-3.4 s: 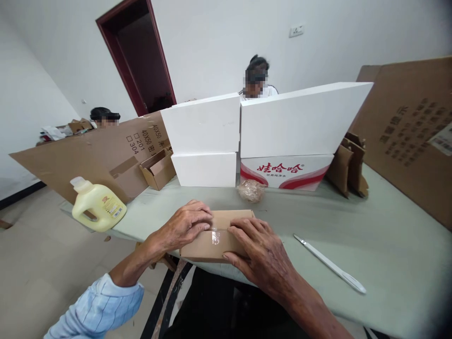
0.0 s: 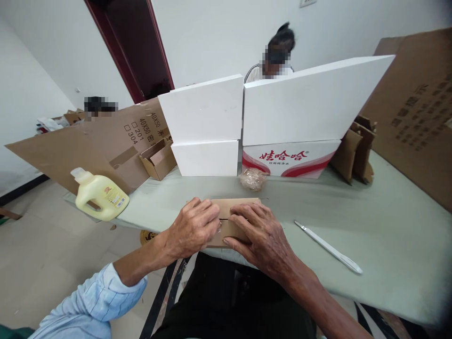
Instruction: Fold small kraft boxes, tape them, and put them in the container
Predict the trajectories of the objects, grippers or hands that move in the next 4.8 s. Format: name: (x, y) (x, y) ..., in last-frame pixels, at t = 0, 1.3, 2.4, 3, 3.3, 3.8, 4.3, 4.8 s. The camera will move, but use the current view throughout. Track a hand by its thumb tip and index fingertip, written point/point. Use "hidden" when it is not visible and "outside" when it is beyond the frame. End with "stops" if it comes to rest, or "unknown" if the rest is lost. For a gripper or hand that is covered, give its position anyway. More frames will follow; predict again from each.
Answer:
small kraft cardboard box: (225, 223) (220, 230) (220, 226) (215, 228) (220, 228) (221, 219) (224, 226) (228, 226)
right hand: (225, 233)/(230, 225) (229, 244)/(229, 232) (231, 235)/(232, 237) (216, 257)/(229, 240) (226, 245)/(231, 232) (231, 224)/(236, 216) (250, 251)/(237, 241) (263, 250)/(247, 224)

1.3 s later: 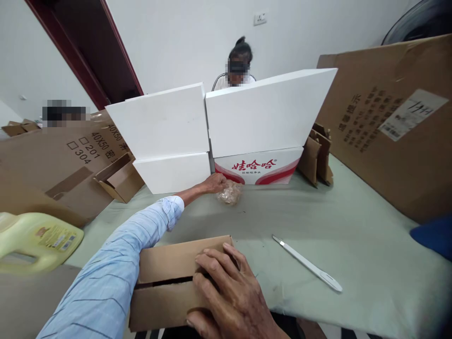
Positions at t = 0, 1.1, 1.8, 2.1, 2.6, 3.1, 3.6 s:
small kraft cardboard box: (180, 282) (183, 273) (177, 274) (181, 277) (182, 264) (184, 279) (192, 272)
right hand: (192, 302)/(192, 283) (195, 286)/(198, 285) (176, 326)/(195, 289) (189, 301)/(195, 282) (195, 268)/(200, 258) (213, 323)/(193, 316) (235, 300)/(213, 269)

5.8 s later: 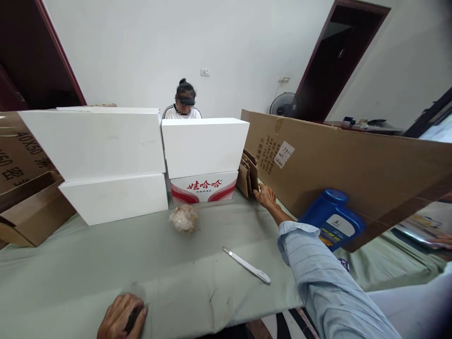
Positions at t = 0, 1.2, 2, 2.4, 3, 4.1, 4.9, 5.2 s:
small kraft cardboard box: (35, 217) (35, 217) (18, 225) (41, 290) (152, 311) (156, 289) (150, 284) (149, 284)
white utility knife: (247, 266) (247, 266) (247, 266) (247, 266) (247, 266) (247, 266) (252, 247) (236, 232)
left hand: (143, 306)/(143, 308) (123, 282)/(124, 273) outside outside outside outside/(81, 286) outside/(101, 291) outside/(105, 298)

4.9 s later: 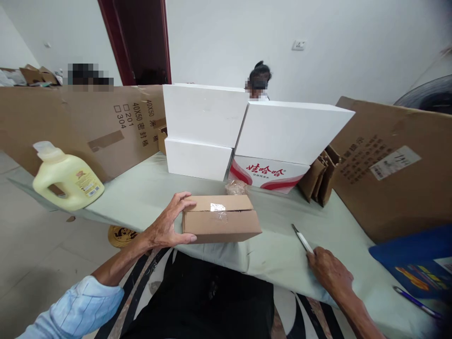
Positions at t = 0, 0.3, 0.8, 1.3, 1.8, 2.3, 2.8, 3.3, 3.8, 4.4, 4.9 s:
white utility knife: (305, 243) (300, 217) (248, 220) (233, 215) (227, 210) (224, 210) (277, 222) (290, 250) stops
left hand: (193, 237)/(196, 206) (194, 238)/(198, 211) (192, 238)/(200, 213) (193, 241)/(200, 216) (192, 242)/(200, 216) (192, 239)/(199, 216) (192, 236)/(199, 214) (197, 231)/(201, 206) (214, 200)/(216, 204) (219, 207)/(219, 214) (227, 206)/(223, 212)
right hand: (309, 248)/(310, 258) (304, 228)/(303, 233) (261, 225)/(254, 225) (246, 218)/(246, 221) (239, 207)/(248, 215) (231, 203)/(244, 214) (284, 227)/(283, 228) (273, 236)/(275, 221) (232, 226)/(236, 208) (235, 220)/(237, 205) (233, 219)/(235, 203)

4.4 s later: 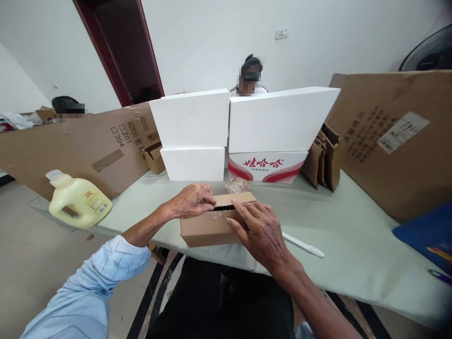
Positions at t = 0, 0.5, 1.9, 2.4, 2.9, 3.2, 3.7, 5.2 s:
strip of clear tape: (216, 214) (214, 216) (220, 219) (218, 218) (218, 219) (218, 219) (217, 219) (216, 224)
left hand: (212, 206)/(213, 213) (219, 204)/(217, 211) (218, 219)/(213, 224) (217, 215)/(219, 216) (218, 212)/(218, 217) (218, 209)/(218, 216) (215, 209)/(216, 216) (219, 217)/(216, 225)

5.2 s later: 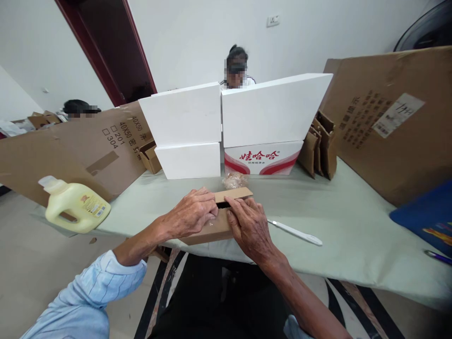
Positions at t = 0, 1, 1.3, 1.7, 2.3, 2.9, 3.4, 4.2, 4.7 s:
small kraft cardboard box: (217, 218) (212, 237) (209, 240) (209, 238) (209, 238) (208, 233) (224, 240) stops
strip of clear tape: (212, 219) (225, 174) (236, 173) (234, 174) (232, 174) (240, 176) (238, 180) (239, 177) (250, 173)
left hand: (214, 212)/(212, 221) (225, 174)/(222, 174) (234, 174)/(234, 173) (235, 175)/(234, 174) (233, 176)/(232, 174) (237, 177)/(237, 176) (233, 183)/(233, 181) (237, 175)/(235, 175) (237, 178)/(238, 174)
right hand: (230, 209)/(223, 197) (241, 231)/(231, 215) (238, 232)/(232, 214) (238, 226)/(232, 212) (237, 227)/(231, 210) (245, 227)/(242, 210) (241, 182)/(244, 182) (241, 177)/(240, 177) (255, 170)/(255, 176)

